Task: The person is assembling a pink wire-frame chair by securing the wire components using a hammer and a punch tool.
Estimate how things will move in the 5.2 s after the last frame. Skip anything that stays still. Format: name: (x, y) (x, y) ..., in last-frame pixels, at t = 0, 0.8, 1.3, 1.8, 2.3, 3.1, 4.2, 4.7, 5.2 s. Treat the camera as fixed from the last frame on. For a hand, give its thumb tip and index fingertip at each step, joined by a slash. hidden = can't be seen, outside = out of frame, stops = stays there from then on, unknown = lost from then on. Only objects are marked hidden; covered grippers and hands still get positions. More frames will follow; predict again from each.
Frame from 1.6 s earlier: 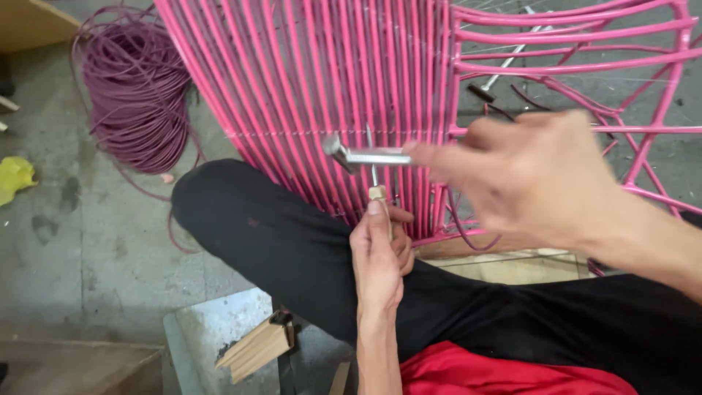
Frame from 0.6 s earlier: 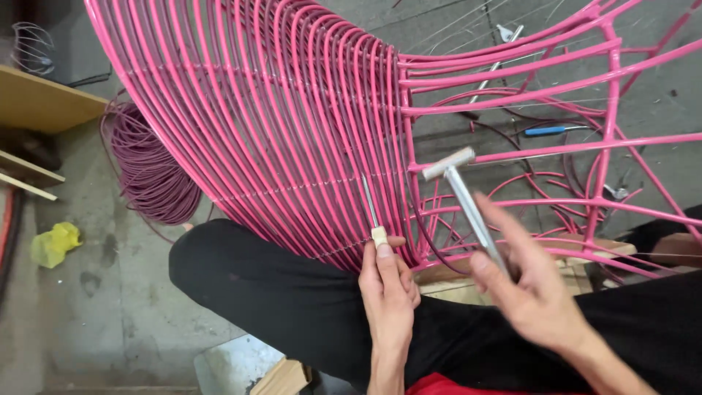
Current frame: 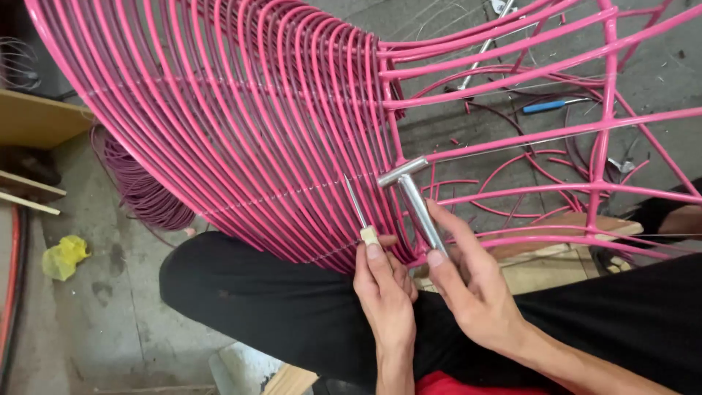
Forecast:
small steel hammer: (420, 208) (437, 202) (385, 277) (389, 262) (386, 260) (389, 264) (484, 100) (373, 102) (393, 122)
wooden-handled punch tool: (369, 234) (371, 238) (398, 239) (395, 231) (396, 236) (395, 234) (375, 181) stops
left hand: (373, 249)/(396, 244) (376, 249)/(399, 245) (404, 253)/(419, 251) (401, 246)/(422, 248) (402, 247)/(421, 261) (399, 247)/(420, 262) (387, 198)/(409, 197) (380, 202)/(404, 203) (379, 197)/(405, 199)
right hand: (432, 260)/(428, 208) (449, 249)/(450, 201) (425, 312)/(405, 270) (459, 309)/(408, 265) (452, 311)/(404, 262) (453, 304)/(406, 266) (527, 147)/(520, 69) (478, 114)/(387, 89) (480, 164)/(397, 119)

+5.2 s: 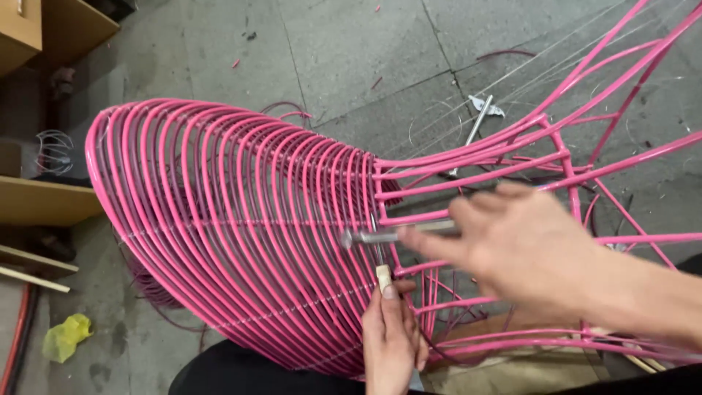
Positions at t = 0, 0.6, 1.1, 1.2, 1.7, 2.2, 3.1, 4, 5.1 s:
small steel hammer: (397, 234) (387, 240) (385, 242) (396, 255) (399, 231) (393, 222) (391, 229) (383, 228) (384, 221)
wooden-handled punch tool: (383, 273) (373, 282) (375, 282) (376, 286) (371, 283) (374, 278) (356, 281) (363, 279) (356, 286)
left hand: (387, 290)/(413, 289) (377, 294)/(407, 294) (376, 299)/(407, 300) (379, 301)/(409, 301) (368, 297)/(402, 296) (368, 293)/(404, 292) (350, 295)/(389, 295) (356, 294)/(394, 294) (350, 300)/(388, 297)
right hand: (484, 275)/(400, 234) (456, 270)/(388, 242) (451, 249)/(390, 235) (469, 278)/(400, 248) (466, 258)/(407, 230) (466, 247)/(397, 226) (440, 255)/(412, 226) (441, 255)/(403, 230) (430, 248)/(400, 223)

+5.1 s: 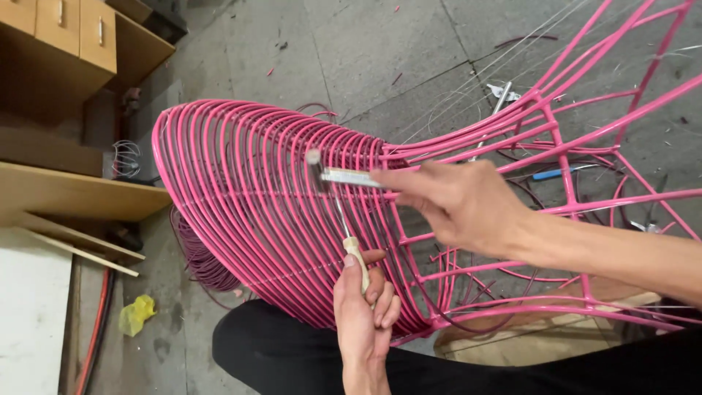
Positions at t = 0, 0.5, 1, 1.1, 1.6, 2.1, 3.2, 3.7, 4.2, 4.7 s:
small steel hammer: (364, 179) (370, 196) (366, 183) (361, 167) (363, 204) (360, 162) (352, 179) (339, 190) (345, 202) (332, 187)
wooden-handled punch tool: (351, 246) (357, 243) (355, 243) (351, 243) (344, 241) (349, 243) (336, 244) (330, 242) (334, 246) (331, 253)
left hand: (346, 258)/(380, 256) (348, 253)/(384, 252) (348, 256)/(383, 254) (345, 257)/(379, 253) (335, 252)/(368, 248) (341, 257)/(375, 252) (330, 255)/(365, 252) (323, 256)/(355, 251) (324, 262)/(358, 257) (325, 269)/(356, 264)
right hand: (406, 203)/(376, 179) (431, 222)/(374, 198) (428, 216)/(372, 186) (410, 191)/(378, 169) (424, 224)/(371, 200) (406, 181)/(375, 148) (399, 200)/(373, 174) (389, 211)/(353, 194) (383, 214)/(357, 196) (373, 206)/(348, 183)

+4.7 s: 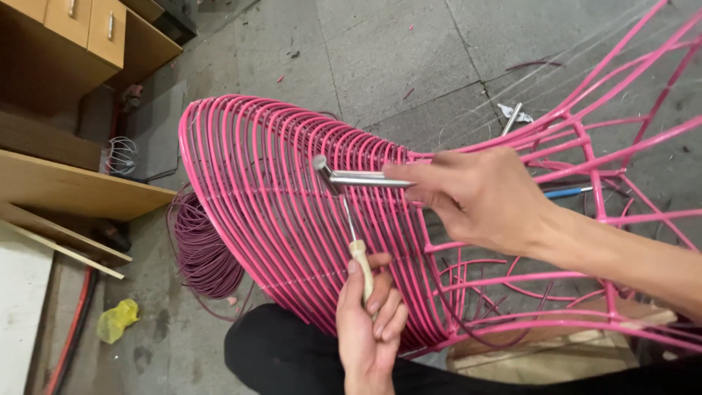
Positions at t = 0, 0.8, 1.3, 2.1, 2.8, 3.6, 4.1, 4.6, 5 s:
small steel hammer: (375, 179) (369, 133) (371, 142) (361, 133) (539, 78) (586, 106) (548, 179) (520, 159) (545, 156)
wooden-handled punch tool: (358, 249) (342, 232) (344, 232) (341, 233) (530, 249) (562, 269) (553, 262) (546, 256) (559, 281)
pink wire-frame chair: (419, 225) (419, 225) (419, 225) (419, 225) (419, 225) (414, 217) (422, 230) (419, 218) (416, 204)
left hand: (350, 265)/(382, 261) (332, 253)/(366, 247) (333, 254)/(366, 247) (334, 253)/(366, 246) (555, 287)/(529, 259) (431, 175)/(399, 140) (460, 257)/(433, 224) unknown
right hand: (413, 200)/(391, 176) (395, 195)/(372, 178) (413, 213)/(371, 190) (407, 202)/(391, 177) (527, 202)/(525, 217) (547, 233)/(551, 243) (564, 260)/(562, 269) (551, 259)/(557, 268) (574, 256)/(571, 260)

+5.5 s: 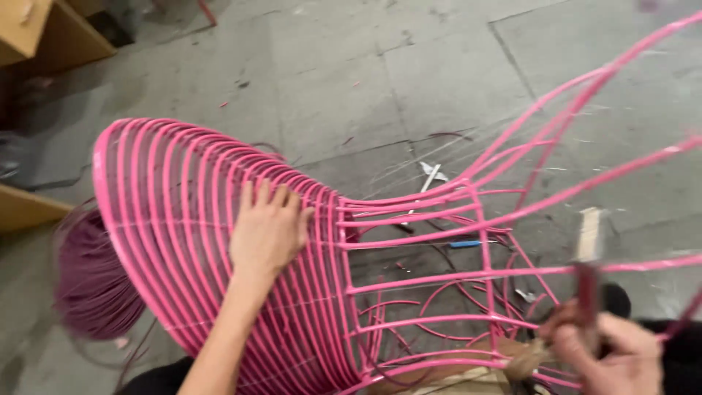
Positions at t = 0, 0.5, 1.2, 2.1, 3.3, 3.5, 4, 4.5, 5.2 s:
small steel hammer: (588, 285) (493, 373) (396, 377) (417, 331) stops
wooden-handled punch tool: (532, 353) outside hidden (457, 334) stops
pink wire-frame chair: (349, 274) (339, 275) (329, 257) (336, 239) (331, 243) (337, 244) (348, 246) (348, 261) (348, 259)
left hand: (308, 210)/(290, 194) (330, 215)/(296, 183) (185, 210)/(135, 215) (165, 228)/(169, 237) (153, 227)/(152, 246) (160, 227)/(162, 247) (163, 247)/(165, 259) (166, 262)/(173, 272) (166, 258)/(175, 270)
right hand: (556, 330)/(548, 329) outside/(506, 384) (424, 392)/(416, 373) (396, 352)/(396, 349) (337, 349)/(343, 365) (333, 363)/(341, 360) (352, 365)/(348, 343) (348, 327)/(357, 310) (330, 276)/(354, 275)

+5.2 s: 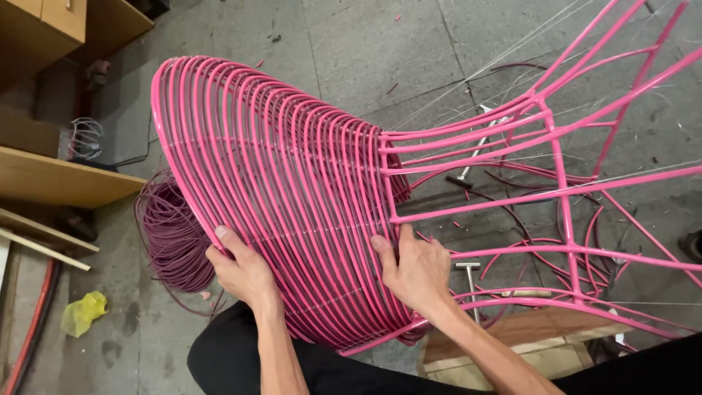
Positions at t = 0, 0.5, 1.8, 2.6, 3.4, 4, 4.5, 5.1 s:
pink wire-frame chair: (393, 219) (390, 221) (391, 216) (393, 214) (401, 207) (399, 214) (393, 219) (362, 204)
left hand: (219, 231)/(229, 241) (350, 202)/(349, 159) (379, 221)/(403, 147) (377, 225)/(433, 144) (380, 221)/(437, 141) (369, 227)/(423, 164) (371, 230)/(429, 150) (338, 259)/(326, 247)
right hand: (376, 237)/(399, 235) (379, 243)/(397, 246) (391, 234)/(398, 244) (385, 237)/(399, 243) (391, 236)/(404, 235) (383, 238)/(404, 226) (383, 244)/(401, 244) (382, 227)/(384, 213)

